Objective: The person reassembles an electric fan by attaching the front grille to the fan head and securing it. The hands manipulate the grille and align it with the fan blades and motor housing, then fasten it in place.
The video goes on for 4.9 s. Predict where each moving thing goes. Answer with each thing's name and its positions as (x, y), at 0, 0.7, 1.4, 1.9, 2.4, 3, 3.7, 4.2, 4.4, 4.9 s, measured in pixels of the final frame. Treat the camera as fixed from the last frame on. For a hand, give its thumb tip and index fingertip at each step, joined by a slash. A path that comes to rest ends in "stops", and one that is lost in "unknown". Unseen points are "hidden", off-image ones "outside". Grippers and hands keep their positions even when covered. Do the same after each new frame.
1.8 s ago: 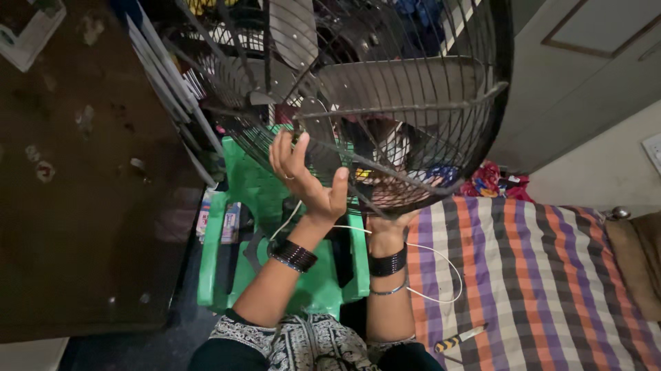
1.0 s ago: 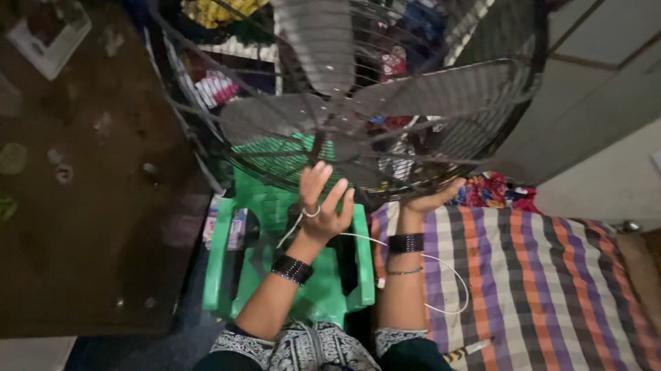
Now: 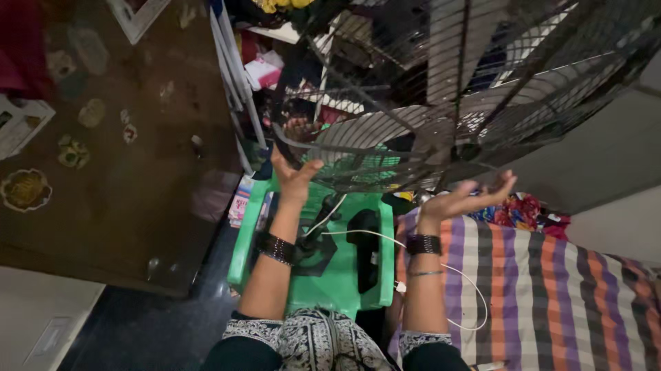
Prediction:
black pedestal fan with wire grille: (444, 93) (423, 95) (422, 95) (431, 89) (418, 81) (408, 64) (422, 67) (447, 64) (445, 63) (447, 71)
left hand: (322, 159)/(294, 124) (269, 147)/(303, 134) (307, 156)/(322, 142) (300, 146)/(320, 135) (302, 146)/(322, 138) (246, 98)/(261, 92) (325, 18)/outside (314, 28)/(325, 8) (316, 21)/(328, 2) (318, 21)/(325, 6)
right hand: (470, 183)/(505, 180) (328, 186)/(371, 176) (322, 189)/(368, 174) (339, 192)/(384, 180) (407, 13)/outside outside (355, 14)/outside outside outside (355, 4)/outside

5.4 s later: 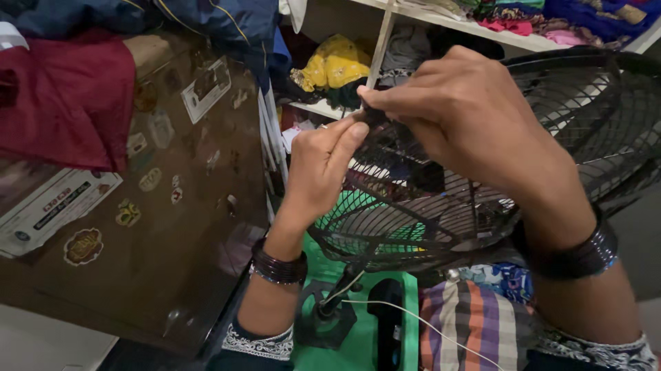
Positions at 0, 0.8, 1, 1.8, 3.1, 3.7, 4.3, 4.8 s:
black pedestal fan with wire grille: (475, 170) (470, 168) (470, 168) (483, 171) (482, 166) (468, 150) (444, 150) (441, 147)
left hand: (360, 126)/(362, 120) (349, 125)/(355, 91) (348, 126)/(340, 89) (397, 211)/(357, 105) (378, 193)/(343, 109) (357, 176)/(319, 95) (518, 120)/(532, 66) (634, 73)/(610, 43)
right hand: (397, 113)/(369, 98) (408, 113)/(365, 100) (390, 109)/(363, 98) (396, 104)/(400, 94) (460, 104)/(505, 45) outside/(644, 73) outside/(637, 101) outside

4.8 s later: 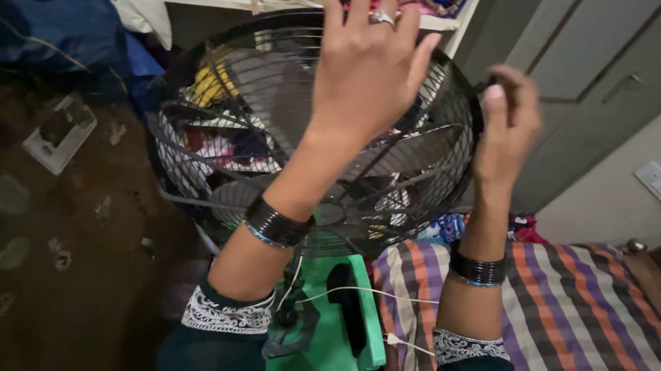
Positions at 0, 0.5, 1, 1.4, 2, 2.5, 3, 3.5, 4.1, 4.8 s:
black pedestal fan with wire grille: (315, 139) (323, 140) (319, 142) (320, 145) (319, 146) (310, 149) (309, 152) (314, 146) (314, 144) (320, 141)
right hand: (500, 87)/(492, 74) (413, 149)/(433, 113) (396, 159)/(441, 90) (399, 164)/(433, 89) (395, 171)/(411, 87) (402, 176)/(403, 85) (404, 174)/(427, 73) (383, 169)/(411, 79) (378, 185)/(415, 83) (417, 166)/(448, 75)

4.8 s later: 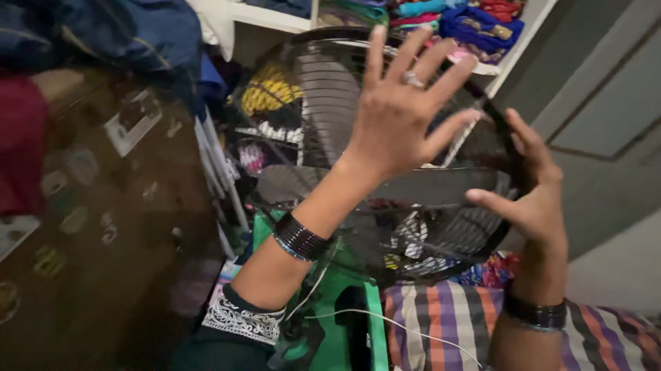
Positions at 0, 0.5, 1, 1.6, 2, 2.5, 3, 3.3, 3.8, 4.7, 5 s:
black pedestal fan with wire grille: (377, 160) (377, 175) (387, 199) (376, 201) (339, 205) (282, 210) (298, 195) (288, 193) (307, 191) (381, 191) (376, 192)
left hand: (468, 107)/(463, 60) (295, 144)/(271, 88) (358, 243)/(333, 168) (364, 248)/(346, 186) (292, 264)/(283, 214) (299, 268)/(311, 251) (291, 254)/(308, 240) (294, 253)/(313, 238) (296, 242)/(317, 233) (285, 239)/(308, 225) (282, 241)/(308, 227)
right hand: (469, 195)/(510, 114) (506, 176)/(529, 125) (444, 147)/(486, 88) (457, 163)/(481, 96) (445, 149)/(470, 84) (434, 128)/(455, 77) (384, 99)/(409, 70) (369, 101)/(400, 70) (375, 98)/(410, 73) (465, 275)/(454, 252) (449, 266)/(440, 245)

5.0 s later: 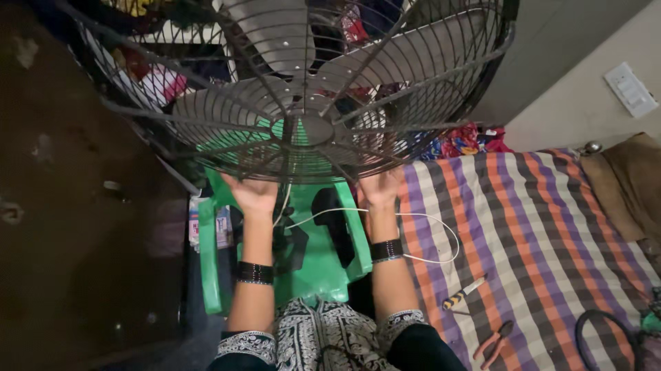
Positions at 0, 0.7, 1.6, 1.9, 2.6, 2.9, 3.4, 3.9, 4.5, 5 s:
black pedestal fan with wire grille: (294, 82) (348, 79) (320, 56) stops
white power cord with plug: (398, 214) (377, 211) (335, 223) (291, 235) (131, 327) (187, 333) outside outside outside (215, 359)
left hand: (219, 167)/(245, 145) (301, 190)/(293, 180) (257, 205)/(275, 206) (239, 239)/(254, 254) (153, 331)/(181, 314) (200, 334)/(214, 321) outside outside outside outside
right hand: (401, 153)/(390, 133) (356, 154)/(344, 147) (267, 269)/(265, 272) (239, 258)/(231, 264) (211, 334)/(220, 343) (184, 349)/(181, 366) outside/(206, 369) (162, 362)/outside (224, 328)/(239, 329) outside/(251, 320)

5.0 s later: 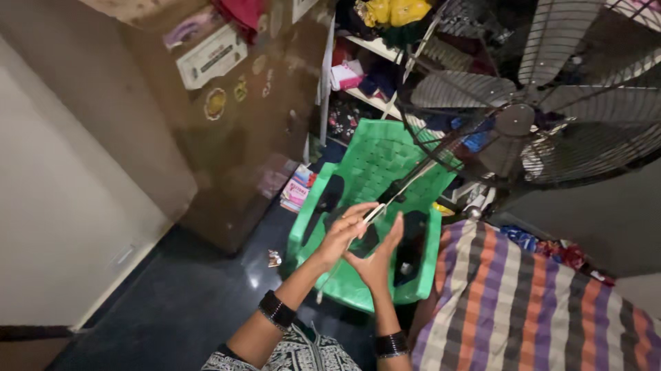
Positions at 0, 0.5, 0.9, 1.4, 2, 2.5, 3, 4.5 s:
black pedestal fan with wire grille: (522, 98) (522, 98) (522, 98) (539, 114) (572, 119) (586, 110) (589, 119) (468, 151)
white power cord with plug: (374, 214) (389, 213) (390, 194) (388, 206) stops
left hand: (360, 225)/(364, 233) (378, 214)/(383, 211) (391, 171)/(385, 156) (420, 116)/(404, 90) (478, 169)/(473, 138) (509, 176)/(504, 152) (537, 87)/(548, 60) outside
right hand: (342, 246)/(396, 215) (390, 218)/(393, 205) (406, 201)/(426, 180) (477, 152)/(519, 149) (541, 170)/(546, 160) (532, 145)/(628, 153) (550, 169)/(626, 169) outside

